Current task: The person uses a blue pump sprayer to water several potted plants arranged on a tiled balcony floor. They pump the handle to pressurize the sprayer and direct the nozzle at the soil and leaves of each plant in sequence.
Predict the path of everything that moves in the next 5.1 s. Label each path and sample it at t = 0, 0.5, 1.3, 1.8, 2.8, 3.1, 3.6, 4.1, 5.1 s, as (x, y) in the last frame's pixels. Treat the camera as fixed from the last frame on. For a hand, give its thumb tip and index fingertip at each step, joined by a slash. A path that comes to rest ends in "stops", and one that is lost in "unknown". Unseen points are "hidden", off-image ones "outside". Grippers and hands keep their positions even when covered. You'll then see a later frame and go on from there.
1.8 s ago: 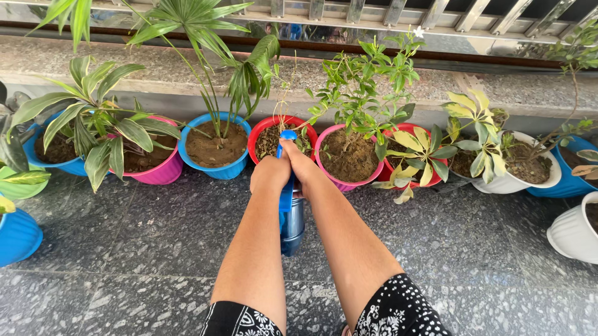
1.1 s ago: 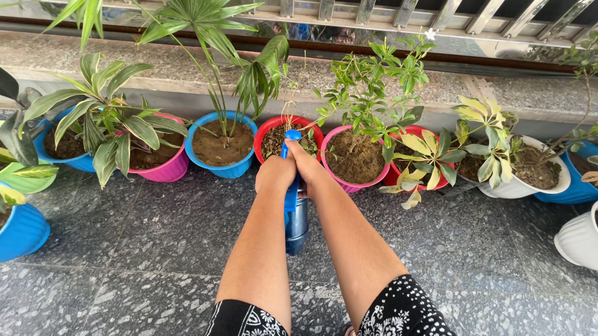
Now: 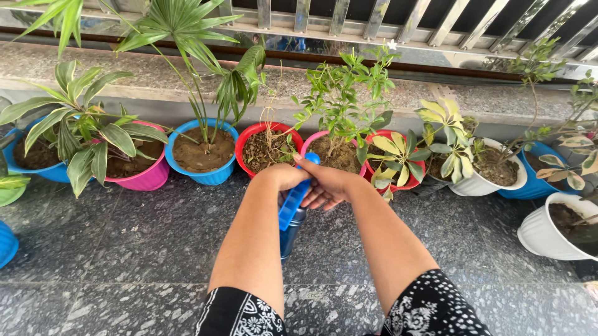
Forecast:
blue pump sprayer: (292, 211) (328, 209) (346, 207) (346, 208) (347, 206) (347, 207) (343, 209) (343, 206) (337, 213)
left hand: (312, 176)/(304, 193) (349, 166)/(335, 183) (359, 151)/(348, 179) (358, 160)/(349, 178) (360, 147)/(343, 165) (359, 154)/(345, 166) (353, 149)/(340, 164) (353, 150)/(339, 170) (377, 129)/(370, 115)
right hand: (298, 157)/(302, 198) (342, 148)/(331, 179) (361, 142)/(342, 170) (354, 151)/(341, 167) (361, 138)/(343, 157) (357, 147)/(351, 159) (354, 139)/(338, 161) (360, 144)/(339, 168) (330, 198)/(329, 205)

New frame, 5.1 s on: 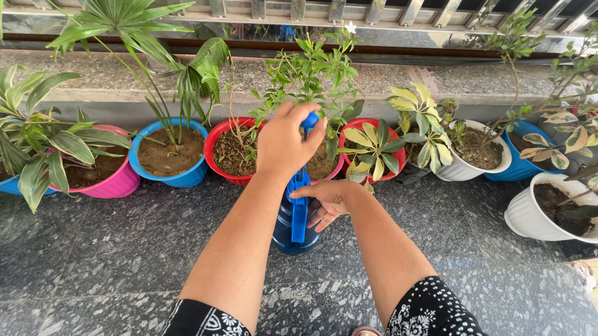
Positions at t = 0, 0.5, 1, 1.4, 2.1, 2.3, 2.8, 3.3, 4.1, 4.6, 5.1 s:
left hand: (324, 124)/(317, 111) (312, 167)/(316, 154) (312, 153)/(319, 131) (313, 156)/(324, 143) (301, 175)/(311, 160) (309, 147)/(317, 134) (310, 164)/(311, 145) (312, 123)/(313, 107) (313, 125)/(318, 109) (299, 168)/(305, 153) (315, 117)/(318, 98)
right hand: (291, 196)/(293, 203) (293, 191)/(294, 198) (293, 188)/(296, 199) (293, 187)/(298, 201) (293, 187)/(297, 198) (293, 188)/(301, 194) (293, 187)/(301, 193) (293, 189)/(301, 197) (293, 189)/(301, 198) (294, 186)/(297, 197) (292, 188)/(302, 199)

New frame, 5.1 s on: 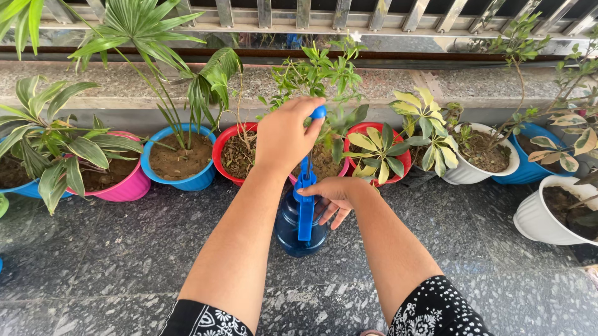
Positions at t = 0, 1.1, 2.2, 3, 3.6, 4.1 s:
left hand: (320, 122)/(322, 104) (315, 137)/(309, 120) (309, 170)/(312, 152) (319, 147)/(315, 127) (327, 127)/(318, 112) (314, 172)/(308, 165)

